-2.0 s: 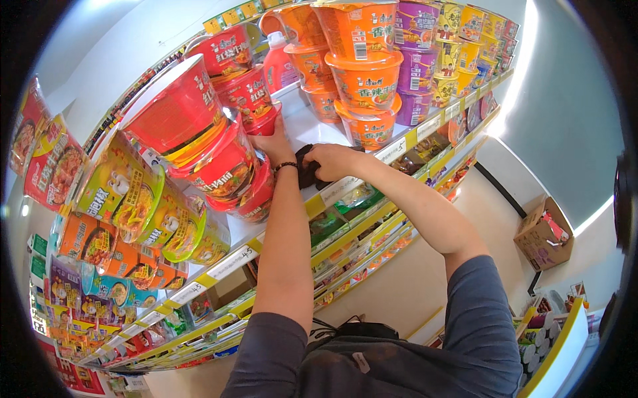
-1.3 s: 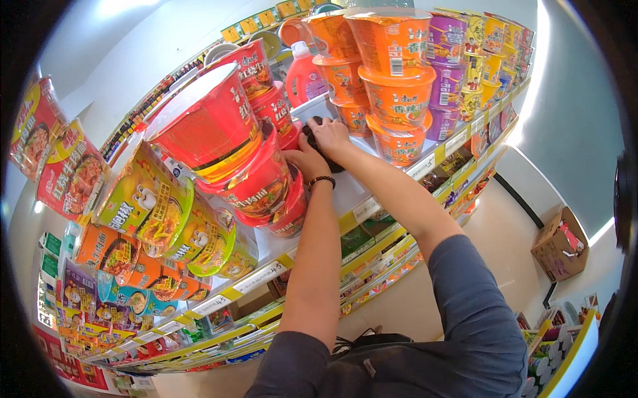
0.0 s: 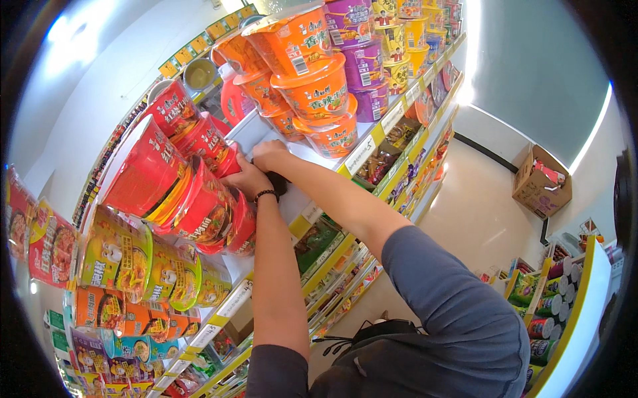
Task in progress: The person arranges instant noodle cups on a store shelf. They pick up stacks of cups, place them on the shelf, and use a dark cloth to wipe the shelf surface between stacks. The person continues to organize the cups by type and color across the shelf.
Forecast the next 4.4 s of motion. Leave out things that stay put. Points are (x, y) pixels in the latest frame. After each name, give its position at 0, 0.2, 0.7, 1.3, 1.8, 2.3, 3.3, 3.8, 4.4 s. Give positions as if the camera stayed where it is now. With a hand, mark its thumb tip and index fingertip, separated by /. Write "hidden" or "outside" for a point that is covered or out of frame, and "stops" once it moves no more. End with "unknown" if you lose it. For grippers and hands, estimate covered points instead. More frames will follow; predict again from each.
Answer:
dark brown cloth: (276, 181) (282, 182) (322, 173) (456, 249) (446, 265) (429, 240) (341, 132) stops
stack of three orange noodle cups: (313, 90) (313, 90) (313, 90) (313, 88) (298, 96) (249, 137) (255, 149) stops
stack of three orange noodle cups: (259, 90) (259, 90) (259, 90) (259, 90) (259, 90) (259, 90) (259, 90) (273, 73) (222, 51)
left hand: (241, 152)/(211, 179) (239, 155)/(213, 178) (266, 145)/(231, 167) (353, 127)/(289, 116) (335, 131)/(280, 123) (294, 172)/(239, 169) (299, 196)/(242, 187) (301, 204)/(243, 190) (303, 202)/(244, 189)
right hand: (255, 160)/(260, 158) (263, 155)/(268, 146) (331, 151)/(328, 123) (468, 240)/(468, 227) (460, 257)/(460, 244) (442, 231)/(441, 215) (321, 132)/(325, 121) (281, 126)/(296, 89) (270, 101)/(281, 71)

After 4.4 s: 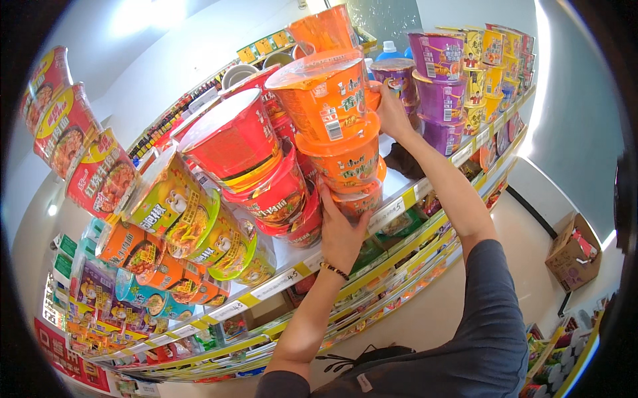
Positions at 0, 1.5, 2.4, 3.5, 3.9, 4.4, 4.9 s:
dark brown cloth: (404, 161) (404, 161) (404, 161) (399, 154) (388, 134) (389, 134) (422, 161)
stack of three orange noodle cups: (342, 149) (338, 155) (339, 158) (360, 149) (356, 144) stops
stack of three orange noodle cups: (339, 55) (155, 37) stops
right hand: (358, 112)/(374, 87) (193, 72)/(237, 25) (189, 84)/(242, 19) (375, 157)/(373, 151) (360, 139)/(368, 129) (362, 142)/(364, 138) (374, 175)/(381, 164)

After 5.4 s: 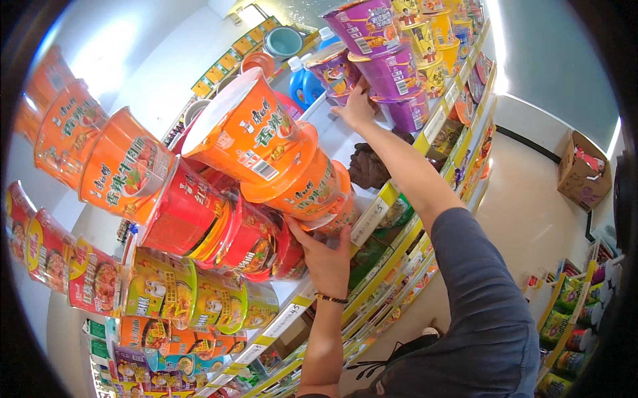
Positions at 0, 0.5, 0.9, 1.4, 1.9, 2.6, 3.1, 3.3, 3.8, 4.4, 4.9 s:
dark brown cloth: (369, 167) (369, 167) (369, 167) (369, 167) (388, 159) (348, 122) (357, 103) (357, 101) (351, 104) (358, 131) (360, 106)
stack of two purple noodle cups: (339, 77) (340, 75) (319, 97) (290, 108) (297, 110) stops
left hand: (347, 228)/(288, 218) (348, 228)/(290, 217) (348, 226)/(290, 216) (347, 226)/(287, 217) (348, 227)/(287, 218) (351, 230)/(290, 222) (353, 235)/(293, 229) (353, 237)/(294, 230) (354, 235)/(294, 227) (350, 228)/(289, 218) (350, 231)/(290, 223)
right hand: (333, 109)/(366, 77) (340, 103)/(364, 73) (329, 121)/(343, 91) (302, 155)/(315, 128) (359, 168)/(351, 158) (341, 126)/(341, 120) (353, 97)/(356, 92) (355, 93)/(358, 88) (350, 100)/(365, 90) (342, 137)/(352, 124) (348, 96)/(355, 85)

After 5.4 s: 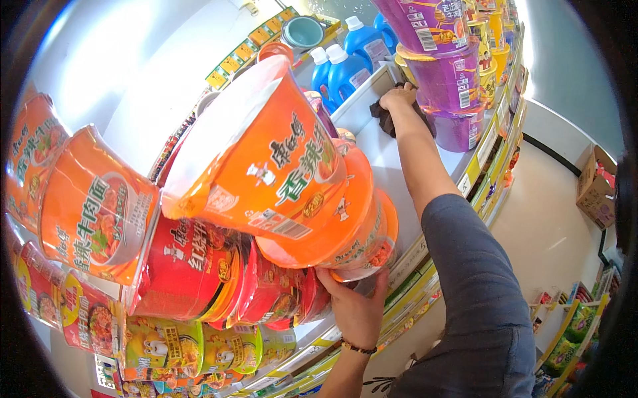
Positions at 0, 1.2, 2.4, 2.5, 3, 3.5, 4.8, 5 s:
dark brown cloth: (395, 113) (398, 142) (392, 89) (392, 87) (384, 100) (392, 114) (420, 147) (420, 147)
stack of three orange noodle cups: (315, 204) (318, 200) (308, 207) (309, 207) (316, 206) (317, 204) (329, 189) (322, 191)
left hand: (384, 274)/(316, 267) (381, 266)/(313, 256) (382, 274)/(311, 268) (382, 274)/(311, 268) (382, 271)/(310, 264) (381, 270)/(311, 260) (386, 261)/(321, 247) (382, 262)/(318, 251)
right hand: (387, 101)/(395, 94) (377, 145)/(374, 136) (375, 74)/(376, 68) (375, 73)/(376, 67) (353, 98)/(350, 95) (362, 129)/(357, 126) (401, 176)/(393, 158) (399, 176)/(393, 161)

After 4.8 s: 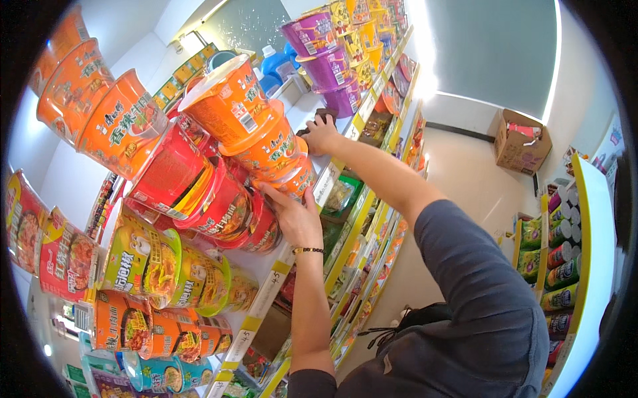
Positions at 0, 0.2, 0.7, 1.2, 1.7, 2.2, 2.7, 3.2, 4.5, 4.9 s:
dark brown cloth: (321, 125) (321, 125) (324, 126) (329, 131) (322, 139) hidden hidden hidden (323, 130) (320, 130)
stack of three purple noodle cups: (327, 68) (327, 68) (327, 68) (319, 72) (320, 74) (322, 72) (323, 70) (324, 69) (313, 71) (294, 66)
left hand: (309, 190)/(260, 186) (306, 192)/(259, 188) (365, 160)/(316, 137) (347, 97)/(300, 96) (343, 95)/(316, 87) (342, 95)/(315, 90) (341, 90)/(315, 94) (335, 88)/(332, 89) (318, 92)/(314, 95) (303, 88)/(300, 88)
right hand: (311, 150)/(303, 140) (309, 150)/(303, 142) (306, 150)/(305, 144) (294, 145)/(295, 131) (288, 159)/(288, 141) unknown

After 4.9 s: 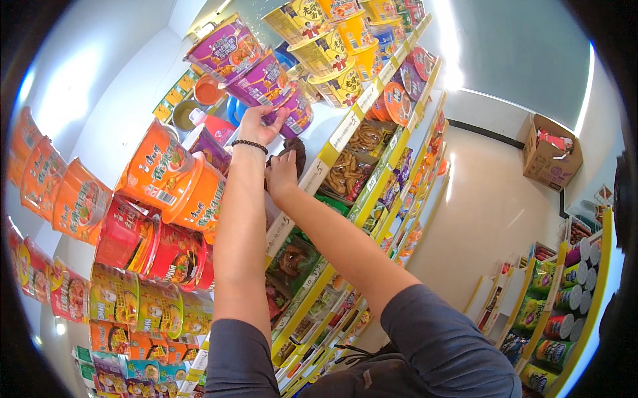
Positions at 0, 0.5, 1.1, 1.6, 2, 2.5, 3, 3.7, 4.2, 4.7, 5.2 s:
dark brown cloth: (292, 155) (315, 129) (319, 127) (315, 125) (312, 123) (312, 107) (301, 121) stops
stack of three purple noodle cups: (259, 83) (241, 102) (243, 110) stops
blue noodle cup: hidden hidden hidden (285, 51) (285, 51) (285, 51) (285, 51) (289, 47) (287, 40) (284, 42) (260, 44)
left hand: (271, 107)/(272, 105) (258, 120)/(253, 117) (261, 126)/(260, 123) (285, 121)/(282, 128) (314, 215)/(299, 188) (307, 211)/(299, 188) (307, 213)/(300, 189) (307, 213)/(300, 191) (310, 218)/(300, 194) (306, 215)/(300, 193) (306, 215)/(299, 193)
right hand: (271, 178)/(272, 170) (302, 151)/(301, 137) (309, 142)/(312, 130) (309, 142)/(308, 131) (310, 131)/(309, 122) (304, 118)/(300, 105) (298, 84)/(297, 79) (292, 50)/(285, 41) (293, 44)/(292, 35) (286, 42)/(300, 33) (269, 48)/(271, 36)

